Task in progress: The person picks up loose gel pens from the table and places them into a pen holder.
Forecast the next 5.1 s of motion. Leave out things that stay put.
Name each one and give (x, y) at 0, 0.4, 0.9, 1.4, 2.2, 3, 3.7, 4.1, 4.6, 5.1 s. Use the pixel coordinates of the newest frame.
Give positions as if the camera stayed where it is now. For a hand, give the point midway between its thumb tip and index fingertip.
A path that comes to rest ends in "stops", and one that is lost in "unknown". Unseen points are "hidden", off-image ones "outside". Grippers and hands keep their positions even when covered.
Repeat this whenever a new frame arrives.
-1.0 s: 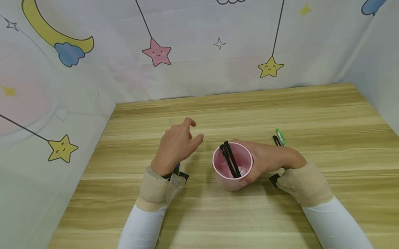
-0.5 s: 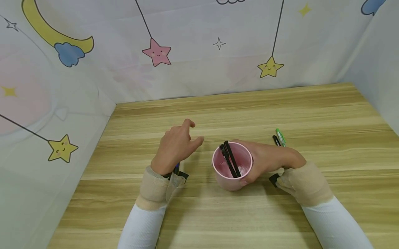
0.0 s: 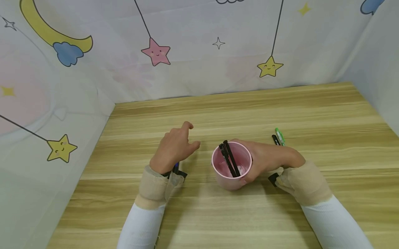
blue gel pen with black grip: (176, 166) (176, 166) (176, 166) (176, 166) (176, 166) (176, 166) (184, 159) (184, 159) (185, 156) (186, 152)
left hand: (191, 135) (188, 138) (186, 141) (184, 143) (181, 145) (180, 148) (184, 147) (185, 147) (186, 144) (187, 140)

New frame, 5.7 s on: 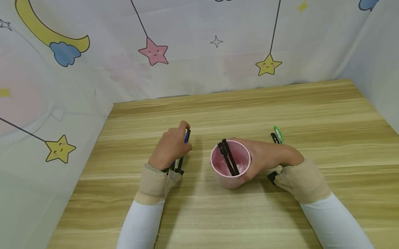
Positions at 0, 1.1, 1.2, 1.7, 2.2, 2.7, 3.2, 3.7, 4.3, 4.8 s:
blue gel pen with black grip: (184, 150) (185, 148) (184, 148) (186, 146) (187, 145) (188, 145) (190, 143) (190, 141) (191, 139) (192, 138)
left hand: (185, 137) (185, 132) (185, 132) (185, 129) (186, 128) (187, 126) (188, 125) (189, 123) stops

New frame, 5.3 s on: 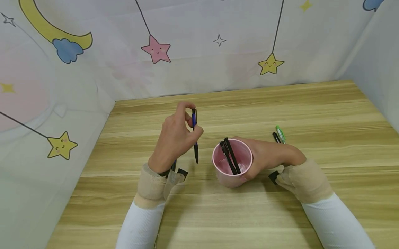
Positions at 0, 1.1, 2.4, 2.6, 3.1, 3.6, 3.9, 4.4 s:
blue gel pen with black grip: (196, 136) (198, 131) (205, 128) (207, 128) (212, 132) (216, 136) (220, 162) (220, 162)
left hand: (192, 118) (190, 113) (195, 111) (197, 113) (202, 117) (207, 121) stops

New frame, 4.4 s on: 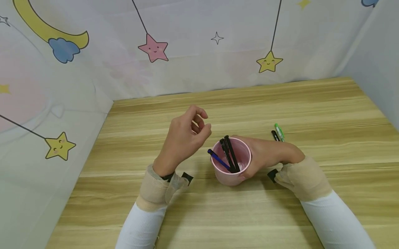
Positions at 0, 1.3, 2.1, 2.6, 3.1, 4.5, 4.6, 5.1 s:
left hand: (203, 123) (200, 127) (197, 128) (193, 129) (189, 130) (178, 142) stops

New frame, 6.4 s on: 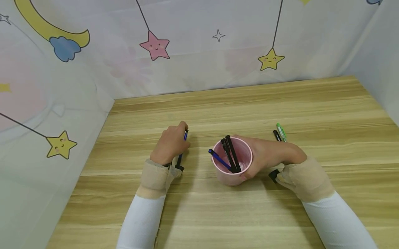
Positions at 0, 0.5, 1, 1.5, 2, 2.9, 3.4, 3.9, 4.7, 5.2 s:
blue gel pen with black grip: (182, 149) (182, 147) (184, 145) (185, 143) (188, 138) (190, 131) (192, 127) (193, 124) (197, 122) (203, 126)
left hand: (184, 135) (185, 132) (185, 131) (185, 127) (187, 121) (187, 114) (186, 110) (185, 107) (185, 105) (192, 111)

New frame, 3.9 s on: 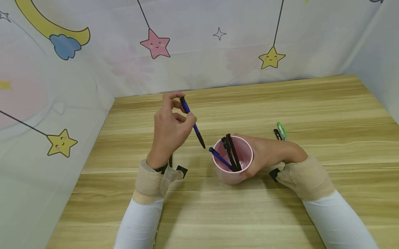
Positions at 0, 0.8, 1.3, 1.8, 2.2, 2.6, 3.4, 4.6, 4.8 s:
blue gel pen with black grip: (193, 123) (198, 121) (203, 125) (235, 162) stops
left hand: (185, 106) (186, 104) (192, 110) (200, 119) (200, 118) (199, 118) (196, 117) (187, 122) (185, 125)

